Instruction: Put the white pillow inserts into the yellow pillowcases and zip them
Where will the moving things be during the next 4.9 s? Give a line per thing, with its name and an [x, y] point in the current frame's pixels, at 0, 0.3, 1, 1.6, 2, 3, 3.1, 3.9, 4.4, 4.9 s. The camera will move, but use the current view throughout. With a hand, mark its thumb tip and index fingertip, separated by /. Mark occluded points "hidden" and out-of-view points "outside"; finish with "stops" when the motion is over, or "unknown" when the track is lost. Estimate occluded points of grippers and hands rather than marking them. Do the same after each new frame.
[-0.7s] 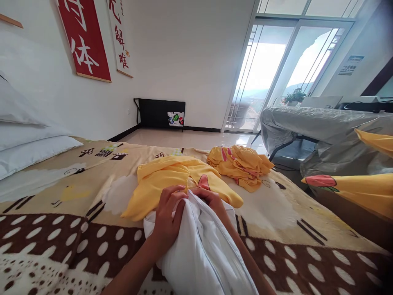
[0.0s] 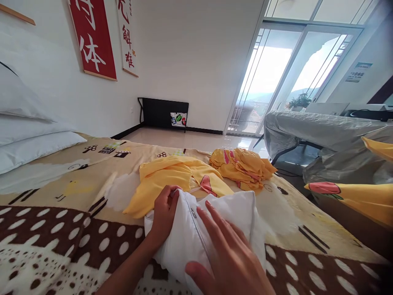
white pillow insert: [206, 234] [213, 239] [209, 239] [203, 239] [203, 239] [199, 235] [199, 235] [210, 235] [213, 233] [215, 224]
left hand: [180, 190]/[181, 192] [180, 191]/[181, 192] [169, 199]/[176, 191] [159, 182]/[158, 190] [161, 187]/[161, 191] [168, 186]/[168, 192] [169, 187]/[168, 192] [188, 206]/[187, 212] [181, 197]/[183, 201] [178, 194]/[181, 195]
right hand: [196, 264]/[198, 215] [164, 254]/[167, 221] [174, 233]/[175, 214] [175, 223]/[173, 223] [175, 219]/[175, 224] [176, 209]/[171, 208] [175, 211]/[170, 210] [200, 197]/[196, 198] [192, 227]/[186, 209] [170, 226]/[175, 198]

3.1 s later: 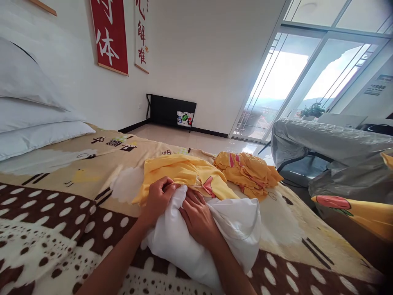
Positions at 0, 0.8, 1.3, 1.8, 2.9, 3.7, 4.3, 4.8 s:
white pillow insert: [203, 234] [211, 235] [218, 233] [218, 225] [226, 215] [227, 216] [236, 210] [231, 210]
yellow pillowcase: [183, 175] [190, 178] [188, 176] [184, 174] [186, 168] [184, 169] [189, 167] [186, 167]
left hand: [175, 184]/[174, 189] [193, 204]/[192, 210] [186, 195]/[187, 199] [184, 191]/[186, 193] [175, 194]/[181, 186] [170, 189]/[173, 191] [178, 194]/[185, 195] [171, 188]/[171, 188]
right hand: [180, 208]/[174, 206] [204, 197]/[199, 198] [196, 225]/[191, 207] [173, 222]/[179, 195] [197, 200]/[196, 186] [177, 220]/[175, 201] [192, 203]/[194, 194] [186, 209]/[180, 197]

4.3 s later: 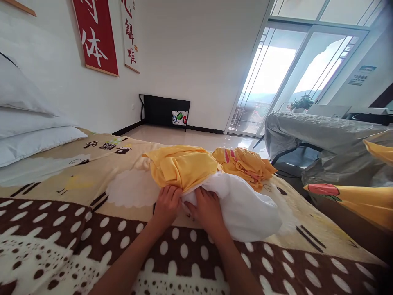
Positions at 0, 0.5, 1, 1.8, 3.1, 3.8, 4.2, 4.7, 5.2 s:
white pillow insert: [232, 205] [227, 205] [219, 209] [221, 209] [229, 208] [235, 196] [230, 200] [246, 197] [250, 207]
yellow pillowcase: [183, 166] [180, 167] [182, 168] [182, 167] [182, 167] [185, 158] [183, 163] [195, 155] [194, 168]
left hand: [175, 194]/[181, 194] [168, 188]/[167, 188] [159, 188]/[160, 190] [165, 189]/[169, 190] [169, 192]/[171, 191] [181, 197]/[182, 201] [173, 188]/[174, 185] [191, 181]/[190, 186] [187, 198]/[190, 195]
right hand: [189, 201]/[190, 192] [182, 208]/[176, 197] [178, 216]/[165, 198] [182, 213]/[172, 191] [183, 205]/[178, 209] [193, 207]/[184, 182] [182, 217]/[177, 191] [199, 201]/[197, 177] [208, 219]/[198, 209]

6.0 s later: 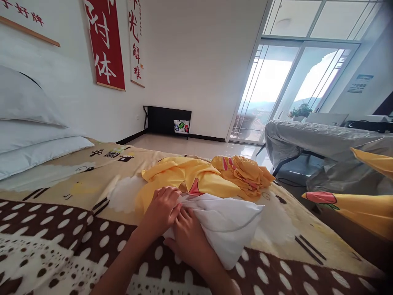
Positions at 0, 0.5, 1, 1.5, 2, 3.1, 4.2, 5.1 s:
white pillow insert: [216, 225] [206, 232] [196, 238] [182, 247] hidden [171, 251] [190, 251] [195, 227]
yellow pillowcase: [181, 180] [179, 181] [177, 177] [178, 180] [172, 182] [177, 186] [177, 191] [172, 186]
left hand: [180, 203]/[184, 196] [177, 201]/[178, 193] [167, 194]/[170, 186] [162, 198]/[169, 186] [161, 202]/[173, 202] [175, 202]/[168, 208] [188, 218]/[185, 223] [169, 208]/[166, 213]

